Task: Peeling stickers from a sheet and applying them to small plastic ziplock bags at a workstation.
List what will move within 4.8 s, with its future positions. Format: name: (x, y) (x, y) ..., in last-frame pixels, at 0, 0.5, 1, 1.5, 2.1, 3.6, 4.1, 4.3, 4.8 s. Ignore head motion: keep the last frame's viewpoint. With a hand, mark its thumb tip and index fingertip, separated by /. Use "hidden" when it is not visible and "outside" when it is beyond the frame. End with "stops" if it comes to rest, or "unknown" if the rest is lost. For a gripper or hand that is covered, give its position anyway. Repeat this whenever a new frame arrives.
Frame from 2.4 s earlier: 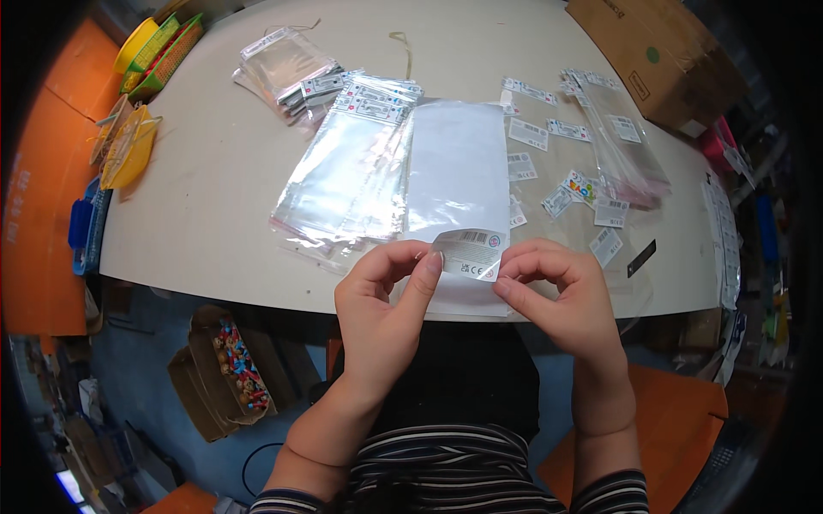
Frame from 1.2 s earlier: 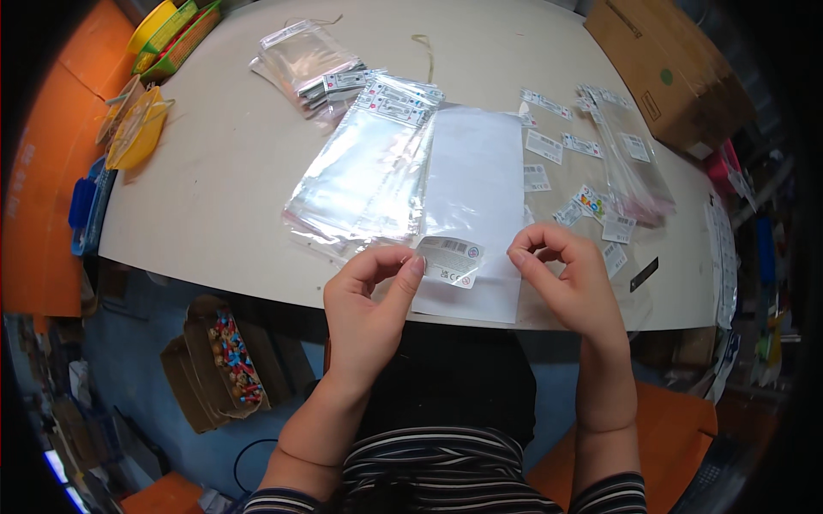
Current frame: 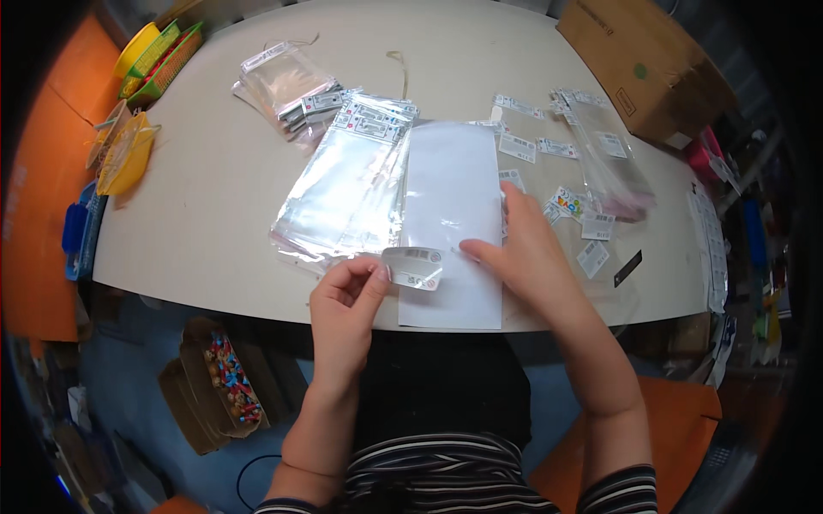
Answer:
barcode sticker: (413, 267) (390, 272) (373, 249) (364, 231) (447, 236) (550, 232) (523, 238) (508, 243) (503, 246)
blank white backing sheet: (451, 218) (478, 188) (441, 77) (425, 62) stops
clear plastic bag with printed header: (347, 180) (347, 180) (347, 180) (347, 180) (347, 180) (475, 222) (474, 239) stops
clear bag with barcode label: hidden hidden (489, 224) (526, 218) (555, 197) stops
left hand: (380, 270)/(380, 263) (361, 276)/(362, 268) (343, 273)/(345, 257) (332, 256)/(332, 240) (401, 264)/(409, 243) (481, 293)/(455, 241) (483, 311)/(453, 242) (462, 291)/(416, 222) (471, 294)/(454, 234)
right hand: (480, 239)/(501, 189) (496, 137)/(499, 82) (477, 48)/(489, 21) (492, 226)/(492, 181) (520, 244)/(518, 218) (574, 238)/(566, 236) (547, 238)/(540, 239) (533, 239)/(528, 240) (526, 242)/(521, 240)

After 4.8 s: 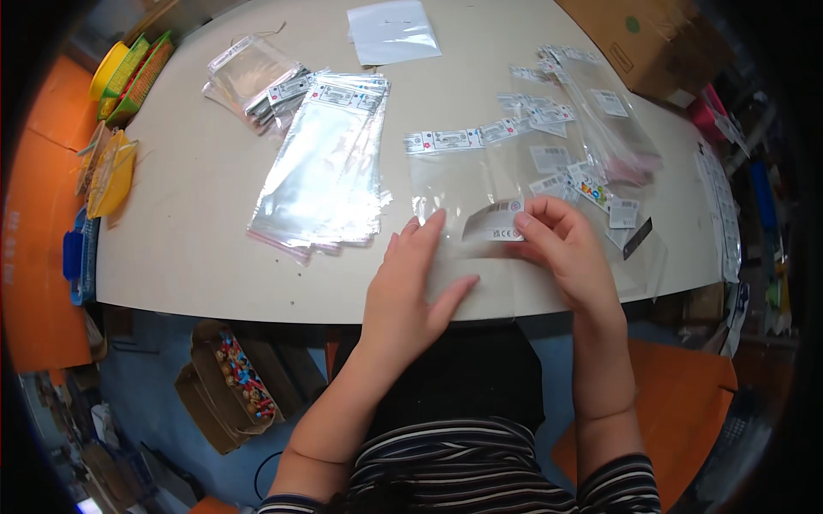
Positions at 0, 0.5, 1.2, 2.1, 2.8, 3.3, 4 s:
barcode sticker: (494, 222) (469, 229) (467, 227) (464, 231) hidden hidden hidden
clear plastic bag with printed header: (457, 216) (455, 210) (455, 210) (455, 210) (442, 221) (451, 207) (446, 200)
left hand: (462, 278)/(437, 214) (440, 231)/(423, 203) (439, 228)/(422, 206) (451, 245)/(447, 198) (443, 256)/(423, 211) (447, 220)/(408, 166) (445, 202)/(399, 166)
right hand: (519, 216)/(513, 214) (496, 217)/(495, 227) (487, 219)/(491, 228) (478, 242)/(480, 205) (534, 219)/(544, 192) (629, 216)/(656, 206) (626, 229)/(636, 223)

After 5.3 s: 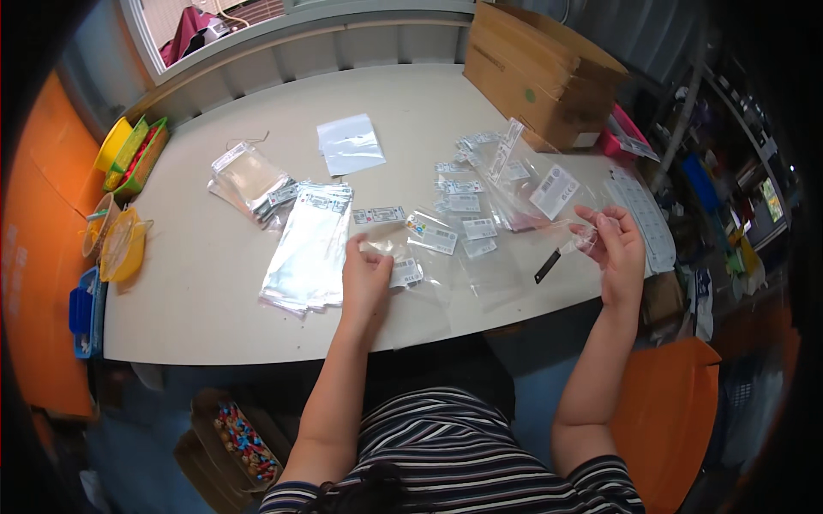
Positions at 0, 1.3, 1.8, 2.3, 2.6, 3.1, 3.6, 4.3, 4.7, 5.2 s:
clear plastic bag with printed header: (397, 267) (376, 278) (375, 283) (362, 291) (354, 294) (366, 290) (374, 280) (417, 252) (439, 252) (427, 257)
clear bag with barcode label: (553, 193) (476, 234) (368, 193) (353, 278) (347, 280) hidden hidden hidden hidden hidden
clear bag with barcode label: (478, 244) (478, 244) (454, 255) (433, 265) (454, 262) (371, 287) (384, 285) hidden hidden hidden
clear bag with barcode label: hidden hidden hidden (452, 210) (452, 210) (452, 210) (444, 228) (408, 230) hidden hidden
left hand: (390, 260)/(374, 241) (352, 268)/(356, 252) (322, 249)/(358, 255) (332, 264)/(336, 263) (327, 265)/(328, 268) (321, 262)/(333, 262) (345, 264)/(342, 247) (388, 248)/(372, 237) (382, 245)/(332, 238) (368, 250)/(341, 215)
right hand: (598, 215)/(596, 208) (491, 254)/(488, 247) (411, 223)/(406, 194) (448, 246)/(473, 224) (463, 240)/(471, 220) (360, 258)/(366, 222) (462, 248)/(476, 246) (454, 266)/(465, 236) (493, 279)/(489, 274) (492, 280)/(492, 260)

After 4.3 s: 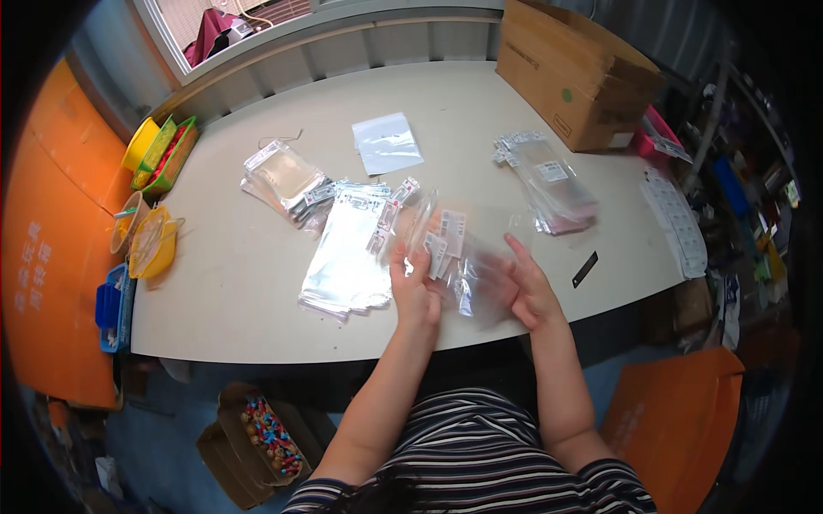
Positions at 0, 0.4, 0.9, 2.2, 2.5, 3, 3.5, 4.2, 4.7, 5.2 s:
clear plastic bag with printed header: (457, 254) (478, 255) (467, 260) (489, 248) (491, 247) (506, 260) (506, 254) (507, 220) (552, 186) (552, 186)
left hand: (427, 249)/(410, 238) (422, 247)/(370, 238) (408, 252)/(380, 215) (442, 203)/(442, 202) (456, 226)/(453, 218) (450, 229)/(452, 215) (453, 227)/(449, 212) (443, 212)/(433, 195) (460, 245)/(455, 215) (459, 239)/(453, 213)
right hand: (495, 270)/(504, 239) (533, 284)/(528, 278) (530, 284)/(531, 264) (541, 292)/(545, 284) (552, 299)/(555, 287) (537, 267)/(540, 235) (533, 256)/(535, 254) (534, 217)/(532, 210) (573, 174)/(585, 162) (679, 245)/(687, 238)

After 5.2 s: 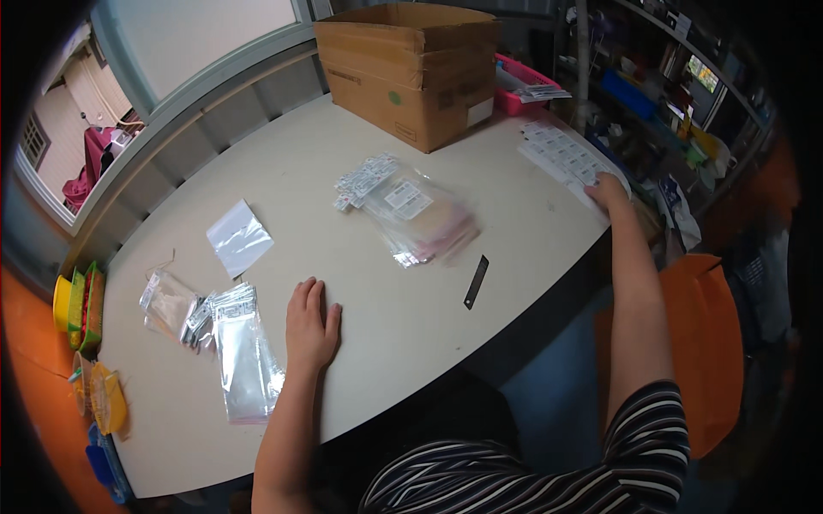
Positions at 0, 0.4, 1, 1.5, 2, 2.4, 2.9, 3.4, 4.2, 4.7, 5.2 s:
sheet of barcode stickers: (572, 161) (583, 143) (537, 143) (339, 312) (354, 320) (350, 322) (333, 353) (334, 416) (309, 410) (323, 425) (301, 437)
left hand: (332, 308)/(317, 285) (333, 307)/(318, 285) (330, 308)/(316, 286) (240, 370)/(226, 364) unknown
right hand: (588, 186)/(594, 174) (609, 174)/(609, 173) (521, 189)/(524, 183) (353, 368)/(362, 351) (384, 321)/(401, 282) (384, 326)/(396, 293) (354, 339)/(361, 308) (400, 397)/(410, 341) (371, 382)/(367, 337) (373, 401)/(358, 356) (383, 431)/(347, 380)

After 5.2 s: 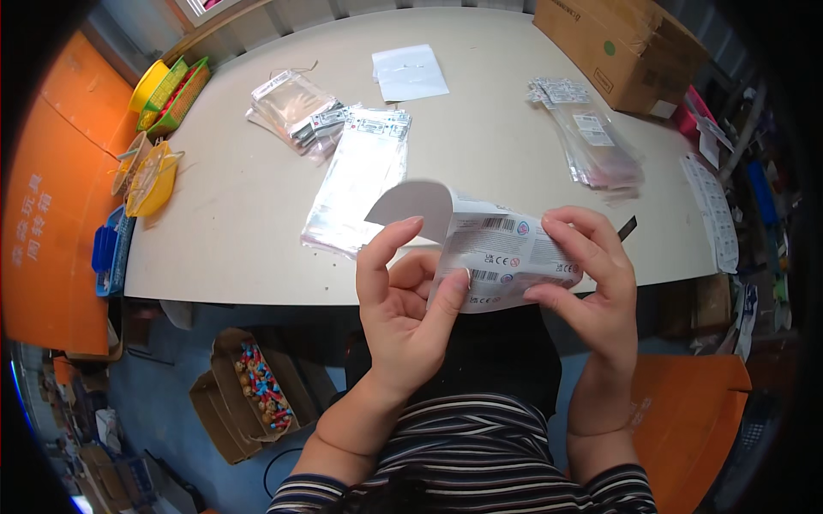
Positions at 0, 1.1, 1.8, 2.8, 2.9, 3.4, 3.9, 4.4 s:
sheet of barcode stickers: (489, 251) (463, 237) (512, 261) (501, 285) (501, 285) (501, 320) stops
barcode sticker: hidden hidden (478, 230) (508, 265) (507, 265) (501, 282) (503, 276) (507, 287)
left hand: (460, 279)/(406, 215) (458, 272)/(417, 200) (466, 262)/(449, 212) (489, 310)/(508, 290) (490, 310)/(508, 291) (495, 312)/(502, 303) (495, 311)/(505, 300) (494, 308)/(504, 295)
right hand: (526, 309)/(543, 225) (547, 364)/(544, 300) (567, 268)/(562, 254) (526, 300)/(521, 281) (526, 301)/(521, 282) (524, 305)/(524, 288) (520, 305)/(518, 288) (524, 288)/(515, 282)

